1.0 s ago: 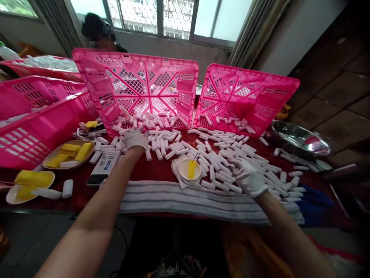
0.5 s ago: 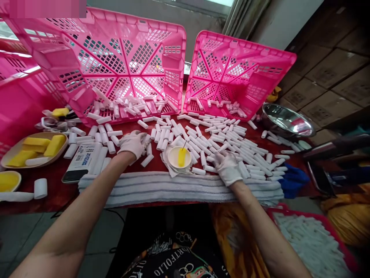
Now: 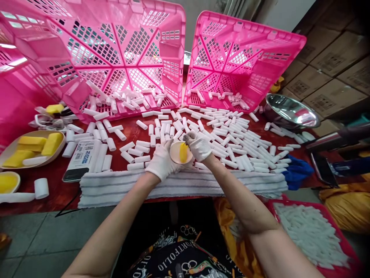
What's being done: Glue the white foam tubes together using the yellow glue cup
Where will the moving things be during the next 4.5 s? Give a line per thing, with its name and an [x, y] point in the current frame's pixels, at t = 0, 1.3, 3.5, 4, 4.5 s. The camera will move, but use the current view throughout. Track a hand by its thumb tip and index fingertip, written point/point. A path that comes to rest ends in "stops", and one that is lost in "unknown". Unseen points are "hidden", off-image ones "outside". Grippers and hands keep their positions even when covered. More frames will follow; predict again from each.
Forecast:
right hand: [183, 136]/[185, 139] [192, 137]/[191, 139] [206, 133]/[203, 139] [186, 133]/[186, 139] unknown

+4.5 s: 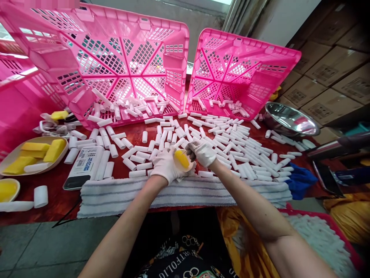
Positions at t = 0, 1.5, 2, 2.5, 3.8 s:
white foam tube: hidden hidden [206, 174] [199, 165] [170, 167]
white foam tube: hidden hidden hidden [234, 161] [189, 163]
left hand: [191, 168]/[176, 149] [189, 172]/[176, 148] [153, 166]/[152, 160] [209, 168]/[206, 170] [175, 170]/[171, 162]

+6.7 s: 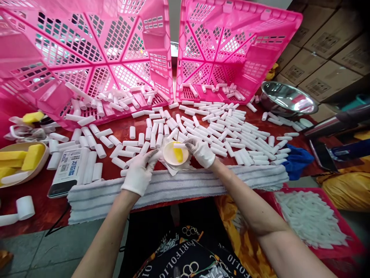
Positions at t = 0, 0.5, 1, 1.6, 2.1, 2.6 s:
white foam tube: [155, 157] [157, 159] [152, 161] [145, 163] [148, 163] [159, 155]
white foam tube: [180, 146] [180, 152] [181, 155] [172, 165] [184, 153] [182, 157]
right hand: [186, 143]/[183, 143] [187, 154]/[184, 148] [184, 156]/[183, 151] [177, 175]/[182, 157] [183, 159]/[184, 148] [187, 159]/[185, 154]

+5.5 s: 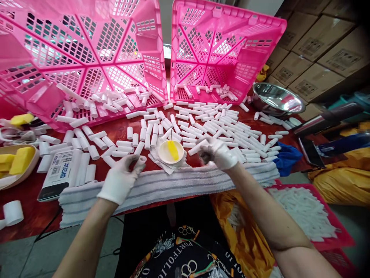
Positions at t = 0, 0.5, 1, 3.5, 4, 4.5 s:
white foam tube: [139, 164] [153, 153] [153, 151] hidden hidden hidden
white foam tube: [197, 148] [175, 144] hidden hidden hidden hidden
white foam tube: hidden hidden hidden [141, 155] [153, 149] [148, 155]
white foam tube: hidden hidden hidden [191, 150] [175, 147] [175, 152]
left hand: [145, 162]/[143, 159] [156, 150]/[154, 149] [157, 151]/[155, 148] [145, 156]/[141, 152] [156, 152]/[151, 141] [157, 155]/[153, 148]
right hand: [202, 144]/[199, 143] [181, 145]/[178, 142] unknown

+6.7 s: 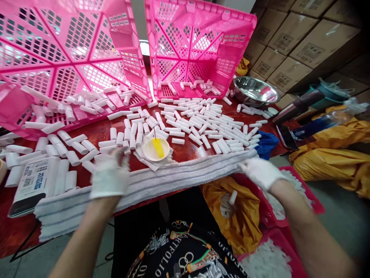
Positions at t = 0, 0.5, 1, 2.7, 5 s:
white foam tube: hidden [111, 145] hidden [146, 164] hidden
white foam tube: hidden [207, 130] [159, 140] [163, 157] hidden
left hand: [132, 156]/[130, 148] [121, 153]/[117, 146] unknown

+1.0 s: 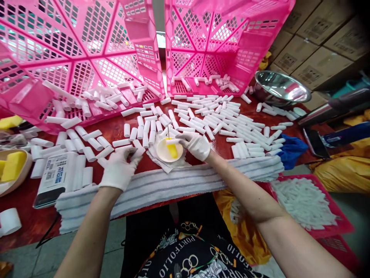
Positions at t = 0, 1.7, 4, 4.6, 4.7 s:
white foam tube: [174, 141] [178, 161] hidden hidden hidden
white foam tube: hidden hidden [150, 153] [145, 159] [147, 158]
right hand: [178, 141]/[175, 138] [185, 152]/[183, 154] [179, 149]/[177, 144] [179, 154]/[178, 148] [179, 155]/[178, 148]

